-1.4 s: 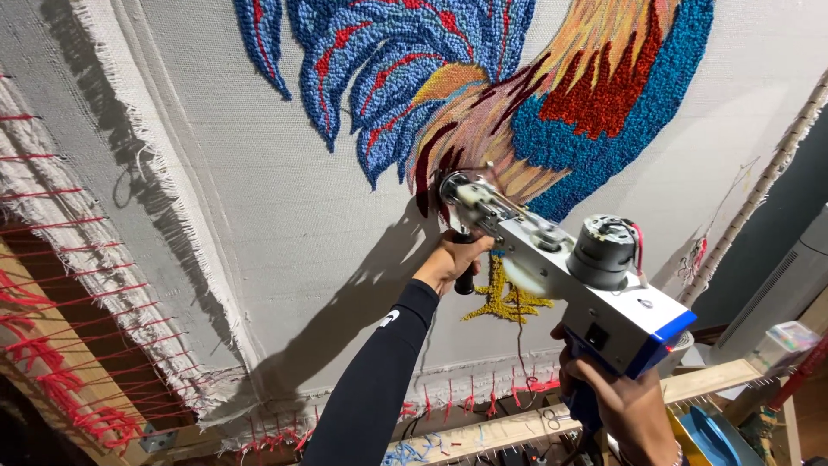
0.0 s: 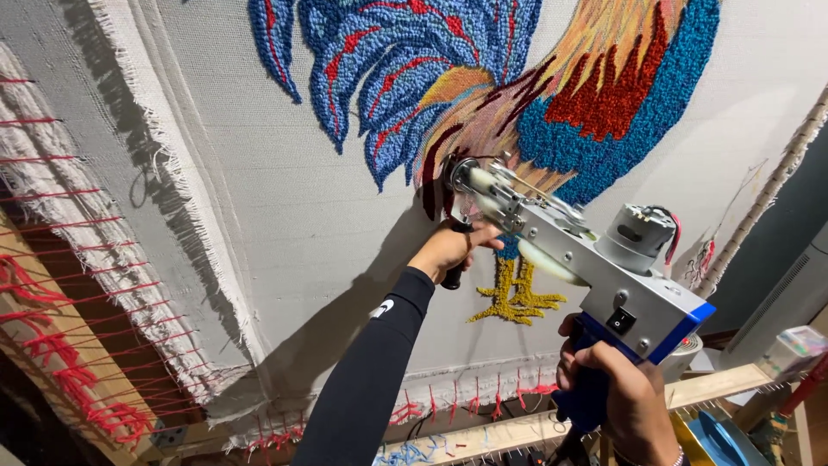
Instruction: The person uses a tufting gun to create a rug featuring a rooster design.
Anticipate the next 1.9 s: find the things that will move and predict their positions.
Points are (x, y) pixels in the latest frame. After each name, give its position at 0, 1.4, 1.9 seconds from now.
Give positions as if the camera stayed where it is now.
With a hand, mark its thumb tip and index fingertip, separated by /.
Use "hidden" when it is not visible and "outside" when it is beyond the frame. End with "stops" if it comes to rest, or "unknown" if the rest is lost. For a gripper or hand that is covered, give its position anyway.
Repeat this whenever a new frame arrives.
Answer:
silver and blue tufting gun: (582, 265) (698, 307) (619, 316)
left hand: (493, 231)/(494, 230) (571, 270)/(573, 276) (482, 314)/(508, 288)
right hand: (591, 349)/(566, 332) (724, 434)/(662, 368) (664, 397)/(624, 374)

